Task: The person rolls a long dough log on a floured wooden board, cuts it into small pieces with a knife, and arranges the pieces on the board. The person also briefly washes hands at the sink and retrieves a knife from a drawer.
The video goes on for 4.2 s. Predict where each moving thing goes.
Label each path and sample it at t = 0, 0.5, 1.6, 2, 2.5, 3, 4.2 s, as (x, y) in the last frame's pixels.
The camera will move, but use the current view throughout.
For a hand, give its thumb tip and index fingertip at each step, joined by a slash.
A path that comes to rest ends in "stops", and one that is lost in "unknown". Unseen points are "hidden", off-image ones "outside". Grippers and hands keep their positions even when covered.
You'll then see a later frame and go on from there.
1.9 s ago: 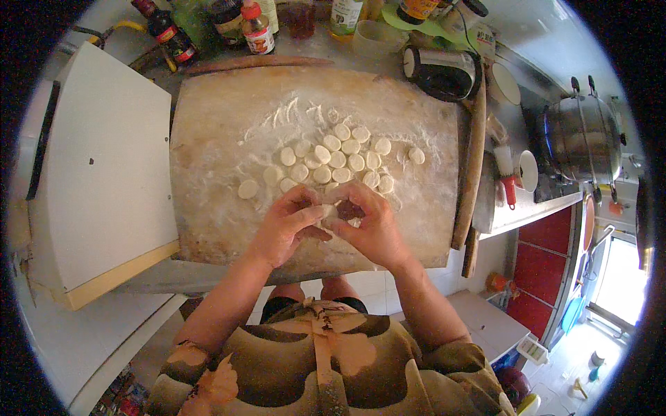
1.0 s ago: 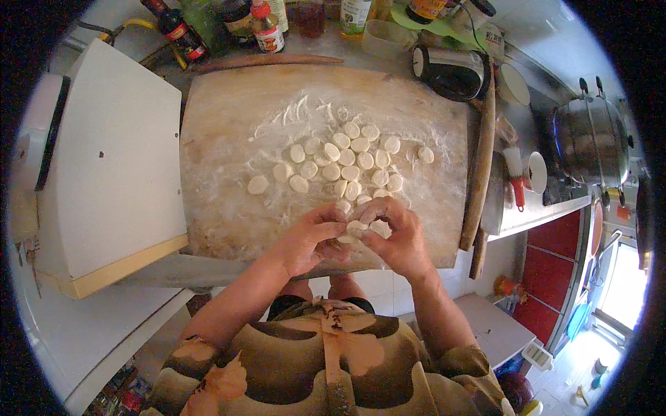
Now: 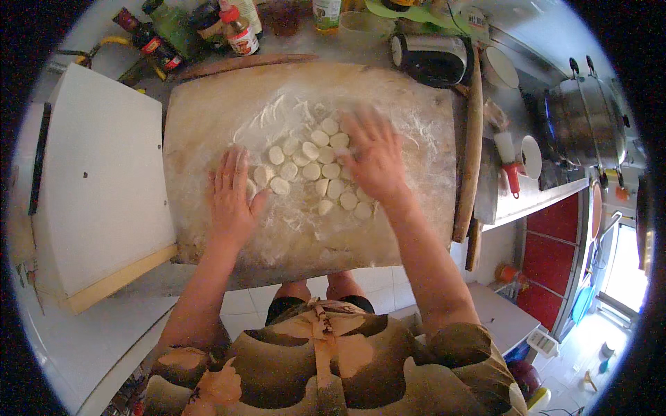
bunch of small dough pieces: (323, 166) (321, 167) (333, 178) (326, 176) (319, 173) (319, 177) (328, 180)
left hand: (270, 188)/(249, 151) (324, 200)/(304, 149) (323, 218)/(319, 175) (347, 245)/(351, 195) (311, 168)/(308, 132) (291, 192)/(273, 150) (332, 200)/(332, 167)
right hand: (349, 154)/(355, 116) (307, 160)/(297, 131) (351, 207)/(350, 160) (360, 234)/(357, 188) (328, 176)/(326, 133) (355, 187)/(353, 148) (365, 187)/(363, 157)

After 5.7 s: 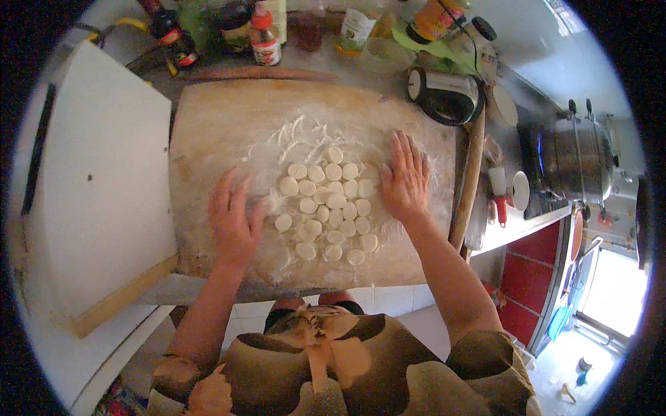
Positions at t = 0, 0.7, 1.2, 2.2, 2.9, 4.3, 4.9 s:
left hand: (260, 204)/(247, 179) (223, 206)/(210, 189) (221, 213)/(211, 193) (223, 204)/(213, 186) (227, 207)/(215, 190) stops
right hand: (386, 168)/(396, 135) (386, 196)/(383, 181) (371, 177)/(376, 143) (382, 159)/(384, 136) (378, 146)/(372, 125) (369, 139)/(368, 119) (354, 150)/(353, 120)

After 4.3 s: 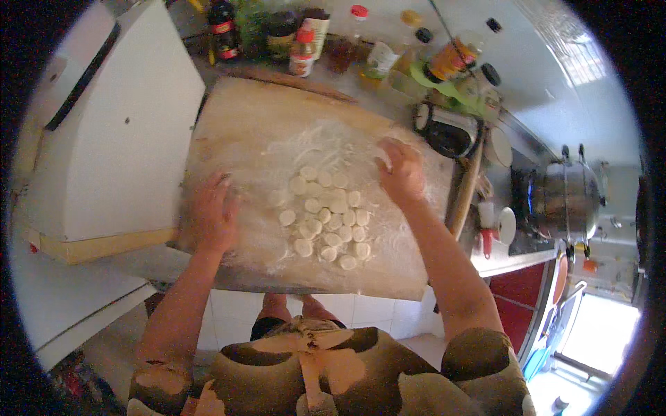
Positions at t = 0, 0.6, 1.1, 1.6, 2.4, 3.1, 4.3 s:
right hand: (375, 162)/(378, 143) (360, 170)/(364, 142) (358, 174)/(359, 140) (366, 177)/(363, 163) (359, 149)/(362, 127) (325, 152)/(334, 120) (320, 152)/(324, 122)

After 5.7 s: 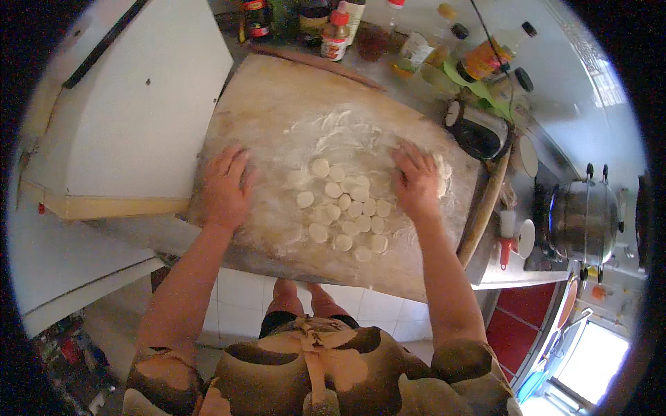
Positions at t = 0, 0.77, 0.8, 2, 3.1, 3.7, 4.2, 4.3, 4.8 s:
bunch of small dough pieces: (347, 208) (347, 208) (347, 208) (347, 208) (347, 208) (334, 200) (287, 178) (288, 177) (295, 172)
flattened dough disc: hidden (381, 173) (403, 164) stops
flattened dough disc: hidden hidden hidden (397, 209) (422, 211) stops
left hand: (253, 171)/(247, 151) (254, 171)/(249, 153) (254, 171)/(249, 153) (251, 171)/(247, 152) (251, 169)/(246, 151) (295, 201)/(283, 166) (276, 146)/(273, 117) (277, 144)/(269, 116) (298, 172)/(284, 123)
right hand: (392, 170)/(392, 151) (388, 177)/(389, 156) (388, 171)/(391, 149) (389, 209)/(387, 196) (420, 173)/(421, 159) (359, 225)/(382, 190) (296, 169)/(309, 141) (322, 166)/(335, 138) (312, 118)/(305, 110)

